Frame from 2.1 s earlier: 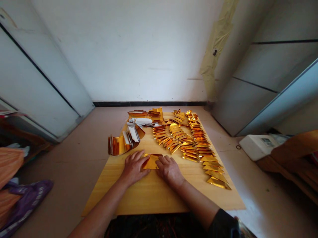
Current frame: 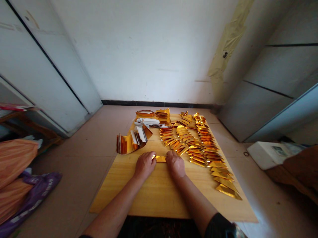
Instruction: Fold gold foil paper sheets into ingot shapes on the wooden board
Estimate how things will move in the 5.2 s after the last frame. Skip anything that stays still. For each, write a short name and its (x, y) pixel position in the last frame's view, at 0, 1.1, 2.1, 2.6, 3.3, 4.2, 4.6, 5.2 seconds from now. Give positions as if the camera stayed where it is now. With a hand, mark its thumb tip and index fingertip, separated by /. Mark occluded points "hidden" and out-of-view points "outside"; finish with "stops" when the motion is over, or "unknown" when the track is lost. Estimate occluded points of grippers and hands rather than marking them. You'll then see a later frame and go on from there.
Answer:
left hand: (154, 158)/(156, 155) (155, 158)/(154, 156) (156, 158)/(157, 159) (155, 159)/(157, 159) (152, 159)/(157, 159) (149, 160)/(155, 156) (147, 162)/(152, 162) (153, 162)/(154, 163)
right hand: (168, 156)/(168, 157) (167, 157)/(167, 158) (166, 159)/(164, 161) (161, 160)/(159, 160) (168, 161)/(164, 161) (169, 162)/(166, 160) (168, 163)/(166, 163) (169, 159)/(167, 160)

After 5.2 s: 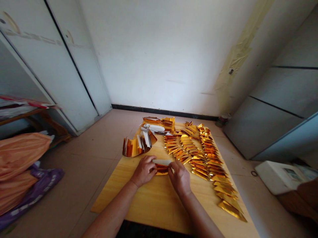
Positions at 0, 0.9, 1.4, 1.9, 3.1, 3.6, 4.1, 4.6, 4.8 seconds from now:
left hand: (155, 169)/(156, 170) (152, 172)/(157, 171) (155, 171)/(157, 171) (154, 172)/(159, 171) (155, 174)/(159, 165) (157, 171)/(160, 167) (155, 164)/(160, 163) (154, 166)/(157, 169) (156, 172)/(157, 172)
right hand: (171, 167)/(169, 168) (168, 173)/(167, 174) (167, 167)/(165, 166) (167, 169)/(164, 162) (168, 176)/(165, 179) (169, 180)/(166, 179) (166, 177)/(164, 173) (167, 175)/(167, 178) (167, 173)/(168, 177)

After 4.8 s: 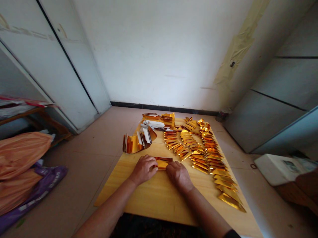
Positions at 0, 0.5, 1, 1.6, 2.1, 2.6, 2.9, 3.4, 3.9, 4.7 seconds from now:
right hand: (168, 168)/(169, 172) (168, 163)/(167, 164) (169, 163)/(169, 164) (169, 163)/(168, 164) (170, 164)/(167, 165) (161, 166)/(166, 162) (166, 165)/(167, 162) (173, 164)/(169, 163) (163, 162)/(168, 159) (171, 163)/(169, 161)

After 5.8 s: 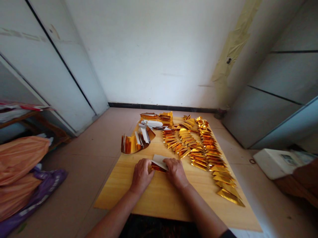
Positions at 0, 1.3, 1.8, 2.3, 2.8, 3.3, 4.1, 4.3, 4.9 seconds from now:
gold foil paper sheet: (159, 164) (161, 169) (161, 169) (159, 173) stops
left hand: (150, 168)/(152, 165) (157, 183)/(162, 173) (157, 183)/(161, 173) (157, 183)/(161, 173) (156, 179)/(160, 167) (156, 181)/(160, 167) (155, 181)/(160, 169) (155, 181)/(162, 170) (153, 185)/(162, 175)
right hand: (168, 167)/(163, 163) (168, 169)/(166, 166) (169, 164)/(165, 159) (162, 174)/(160, 170) (162, 174)/(160, 170) (170, 176)/(169, 174) (166, 175)/(166, 176) (167, 175)/(165, 174) (167, 176)/(166, 172)

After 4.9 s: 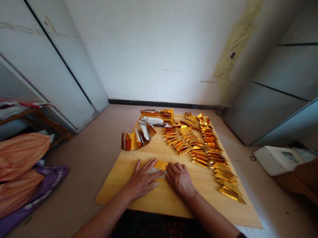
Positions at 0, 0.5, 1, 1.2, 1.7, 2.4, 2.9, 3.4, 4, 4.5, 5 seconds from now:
left hand: (154, 182)/(163, 172) (154, 183)/(163, 171) (154, 183)/(163, 171) (155, 182)/(162, 166) (162, 181)/(162, 164) (161, 182)/(162, 166) (159, 177)/(162, 165) (148, 173)/(150, 162) (159, 178)/(163, 169) (162, 177)/(164, 171) (162, 177)/(164, 171)
right hand: (167, 173)/(166, 169) (169, 172)/(167, 167) (170, 172)/(167, 166) (170, 171)/(167, 167) (164, 172)/(162, 164) (175, 169)/(174, 166) (168, 174)/(165, 165) (167, 175)/(164, 166) (171, 178)/(167, 166) (169, 174)/(168, 171) (167, 174)/(167, 170)

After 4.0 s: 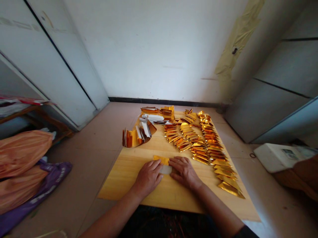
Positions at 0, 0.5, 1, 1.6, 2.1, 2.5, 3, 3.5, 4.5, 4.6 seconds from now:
right hand: (171, 174)/(168, 163) (170, 170)/(168, 167) (168, 170)/(167, 166) (170, 169)/(169, 168) (170, 171)/(169, 170) (170, 170)/(169, 169) (170, 170)/(169, 164) (169, 167)/(169, 168) (171, 165)/(169, 165) (173, 164)/(169, 164)

